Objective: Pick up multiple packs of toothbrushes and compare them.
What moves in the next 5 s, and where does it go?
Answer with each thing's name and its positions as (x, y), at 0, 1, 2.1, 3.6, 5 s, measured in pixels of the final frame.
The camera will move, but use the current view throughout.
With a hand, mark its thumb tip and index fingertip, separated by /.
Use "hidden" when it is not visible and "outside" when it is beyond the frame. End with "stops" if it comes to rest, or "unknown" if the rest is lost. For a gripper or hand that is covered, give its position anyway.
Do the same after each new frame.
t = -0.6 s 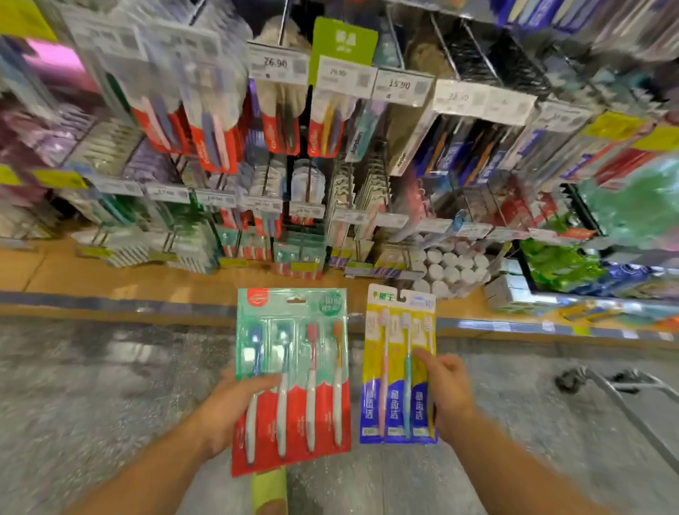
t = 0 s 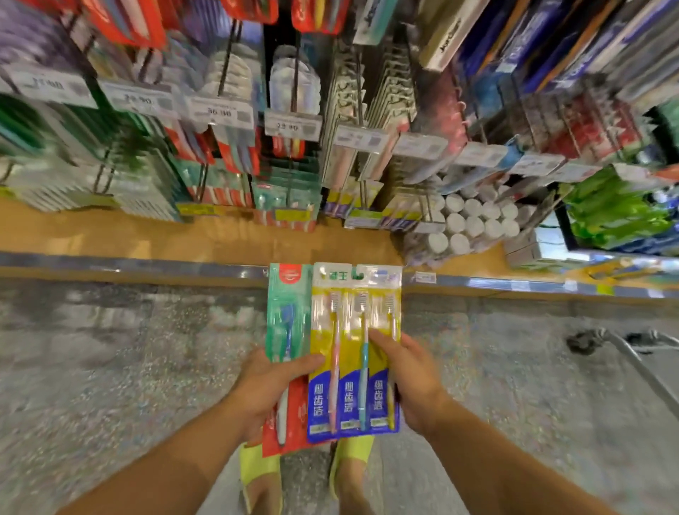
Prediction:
green and red Colgate toothbrush four-pack: (302, 359) (310, 318) (288, 276) (288, 279) (296, 274)
yellow and blue toothbrush three-pack: (354, 350) (334, 313) (349, 253) (349, 231) (350, 217)
left hand: (322, 360)/(316, 355) (322, 321)/(315, 317) (286, 278)/(282, 273) (287, 282)/(282, 273) (288, 276)/(284, 267)
right hand: (371, 337)/(366, 341) (334, 300)/(344, 297) (353, 238)/(364, 236) (352, 216)/(368, 214) (311, 249)/(304, 243)

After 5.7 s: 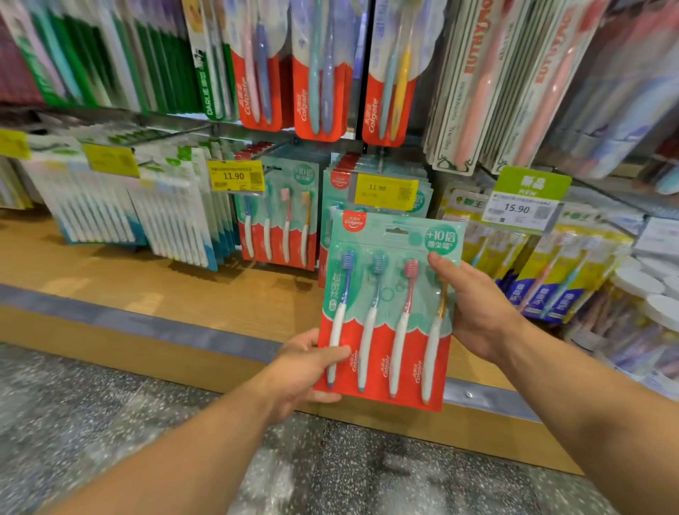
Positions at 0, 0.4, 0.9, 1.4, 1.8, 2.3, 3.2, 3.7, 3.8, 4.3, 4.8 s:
green and red Colgate toothbrush four-pack: (389, 308) (368, 304) (369, 279) (368, 262) (364, 257) (366, 254) (365, 261) (366, 262) (367, 266) (367, 259) (367, 244)
left hand: (350, 348)/(349, 340) (329, 338)/(326, 328) (316, 309)/(315, 297) (317, 298)/(313, 281) (313, 295)/(309, 278) (315, 294)/(314, 275) (312, 292)/(310, 270) (313, 291)/(305, 270) (315, 294)/(308, 274) (318, 284)/(309, 279) (324, 295)/(311, 272)
right hand: (430, 257)/(414, 252) (412, 289)/(412, 272) (413, 268)/(412, 243) (414, 254)/(415, 225) (409, 255)/(412, 239) (409, 252)/(414, 237) (411, 255)/(404, 249) (413, 255)/(409, 247) (413, 254)/(409, 247) (411, 248)/(416, 246) (406, 245)/(411, 246)

